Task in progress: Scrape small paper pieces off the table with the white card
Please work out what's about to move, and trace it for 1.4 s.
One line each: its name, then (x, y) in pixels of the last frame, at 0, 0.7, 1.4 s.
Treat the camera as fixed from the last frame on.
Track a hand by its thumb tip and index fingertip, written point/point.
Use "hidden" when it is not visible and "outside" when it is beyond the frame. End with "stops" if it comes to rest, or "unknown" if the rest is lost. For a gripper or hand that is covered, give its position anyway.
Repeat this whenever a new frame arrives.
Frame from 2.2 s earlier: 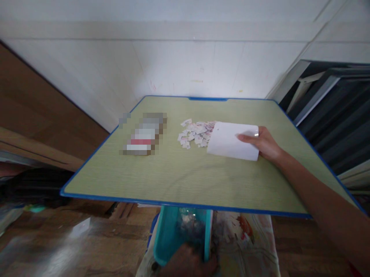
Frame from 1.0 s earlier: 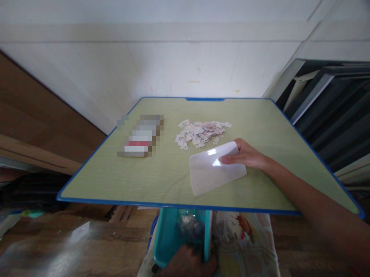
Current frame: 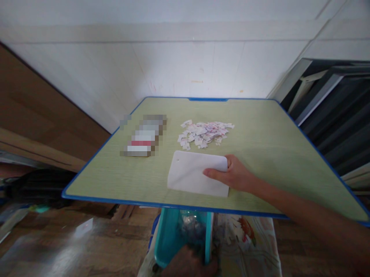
white card: (198, 173) (194, 179) (190, 186)
right hand: (207, 175)/(210, 179) (202, 181)/(205, 186) (203, 189)/(205, 191)

